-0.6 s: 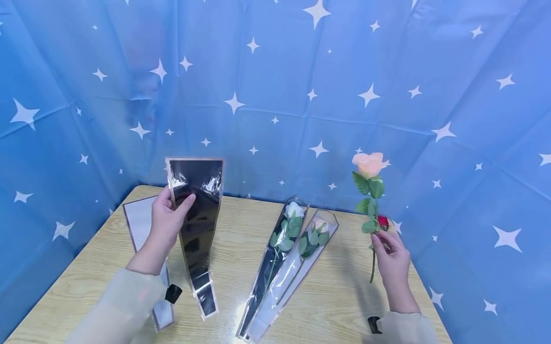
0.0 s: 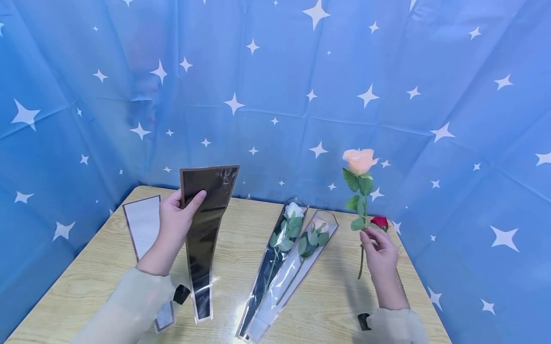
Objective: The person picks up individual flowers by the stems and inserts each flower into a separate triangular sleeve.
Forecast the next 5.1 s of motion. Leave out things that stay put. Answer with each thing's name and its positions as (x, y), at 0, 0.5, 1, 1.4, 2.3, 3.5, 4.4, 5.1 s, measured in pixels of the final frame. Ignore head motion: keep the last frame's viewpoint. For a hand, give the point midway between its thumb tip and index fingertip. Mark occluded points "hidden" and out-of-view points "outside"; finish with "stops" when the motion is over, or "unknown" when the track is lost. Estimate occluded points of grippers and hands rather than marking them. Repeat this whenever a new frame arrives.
peach rose: (362, 198) (349, 186) (339, 179) (337, 172) (359, 156) (325, 156) (296, 159) (291, 163)
black triangular flower sleeve: (202, 235) (220, 242) (217, 248) (221, 251) (226, 258) (236, 261) (237, 260) (233, 263)
left hand: (210, 190) (227, 199) (237, 209) (239, 217) (255, 219) (262, 224) stops
right hand: (370, 231) (350, 219) (335, 212) (327, 206) (330, 174) (305, 182) (283, 190) (278, 194)

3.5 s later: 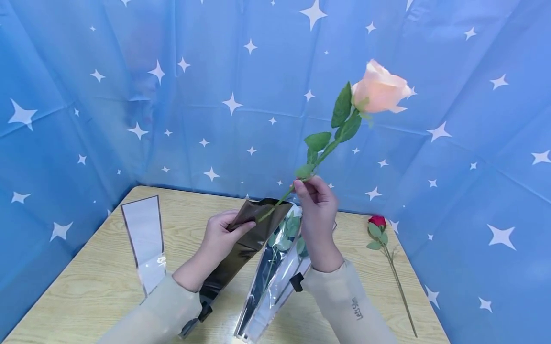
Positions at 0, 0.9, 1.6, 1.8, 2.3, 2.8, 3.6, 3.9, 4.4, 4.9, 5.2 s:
peach rose: (322, 156) (294, 158) (288, 162) (287, 160) (303, 168) (308, 165) (297, 176) (294, 178) (289, 181) (285, 186) (285, 186)
black triangular flower sleeve: (234, 260) (235, 259) (231, 262) (230, 262) (220, 273) (227, 264) (242, 262) stops
right hand: (302, 181) (280, 190) (276, 194) (280, 193) (306, 176) (314, 172) (299, 176) (295, 177) (295, 182) stops

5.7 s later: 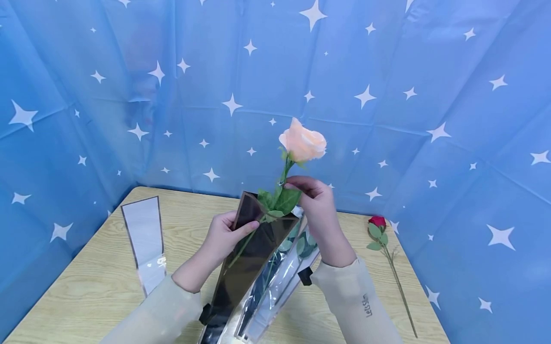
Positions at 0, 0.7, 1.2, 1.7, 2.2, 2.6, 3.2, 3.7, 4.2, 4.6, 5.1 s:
peach rose: (279, 195) (274, 205) (272, 209) (270, 213) (268, 215) (265, 216) (264, 216) (260, 225) (257, 230) (256, 232) (254, 236)
left hand: (263, 224) (261, 226) (264, 224) (263, 224) (263, 224) (260, 221) (261, 221) (261, 219) (258, 217) (258, 211) (256, 211)
right hand: (294, 186) (293, 185) (289, 189) (289, 186) (285, 187) (287, 185) (296, 176) (281, 189) (276, 194) stops

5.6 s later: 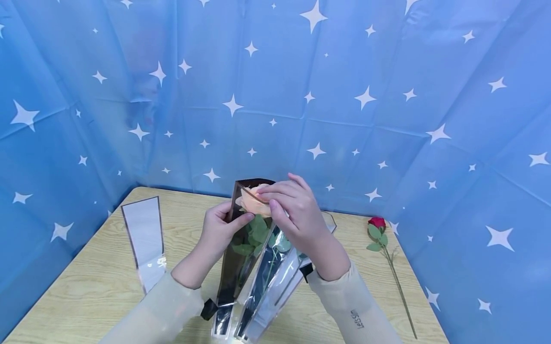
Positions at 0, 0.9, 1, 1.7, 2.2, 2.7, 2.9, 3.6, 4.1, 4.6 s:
peach rose: (253, 239) (249, 238) (248, 236) (248, 233) (250, 228) (273, 216) (290, 214) (316, 233) (321, 256) (318, 260)
black triangular flower sleeve: (241, 254) (243, 248) (242, 246) (246, 241) (247, 235) (266, 228) (280, 227) (303, 247) (306, 268) (303, 272)
left hand: (258, 209) (251, 204) (249, 200) (246, 200) (248, 207) (254, 238) (254, 263) (255, 293) (262, 305) (261, 305)
right hand: (271, 200) (291, 191) (287, 196) (275, 218) (279, 216) (303, 205) (321, 200) (348, 221) (349, 248) (344, 255)

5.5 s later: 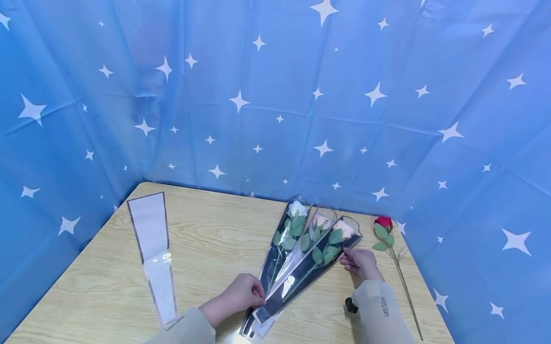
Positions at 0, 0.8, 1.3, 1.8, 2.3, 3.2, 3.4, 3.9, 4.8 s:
white triangular flower sleeve: (155, 249) (155, 249) (155, 249) (156, 250) (157, 251) (160, 250) (164, 245) (158, 255) (171, 244)
red rose: (393, 252) (393, 252) (393, 252) (393, 252) (393, 252) (393, 252) (393, 252) (393, 253) (387, 232)
left hand: (271, 304) (248, 269) (179, 232) (140, 235) (148, 248) (152, 246) (152, 236) (142, 225) (149, 209)
right hand: (351, 252) (374, 256) (405, 265) (414, 285) (412, 286) (414, 287) (413, 287) (410, 284) (394, 258)

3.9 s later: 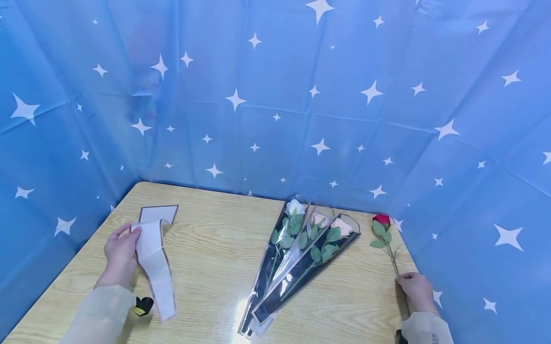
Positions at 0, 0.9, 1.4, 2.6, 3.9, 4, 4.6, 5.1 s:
white triangular flower sleeve: (154, 254) (166, 243) (180, 239) (216, 238) (230, 249) (231, 249) (236, 250) (240, 252)
red rose: (390, 250) (384, 230) (366, 215) (331, 181) (398, 151) (396, 149) (354, 149) (313, 155)
left hand: (139, 225) (146, 209) (173, 205) (225, 200) (248, 212) (249, 212) (253, 213) (256, 215)
right hand: (407, 281) (391, 255) (372, 242) (331, 217) (337, 174) (336, 171) (312, 175) (286, 185)

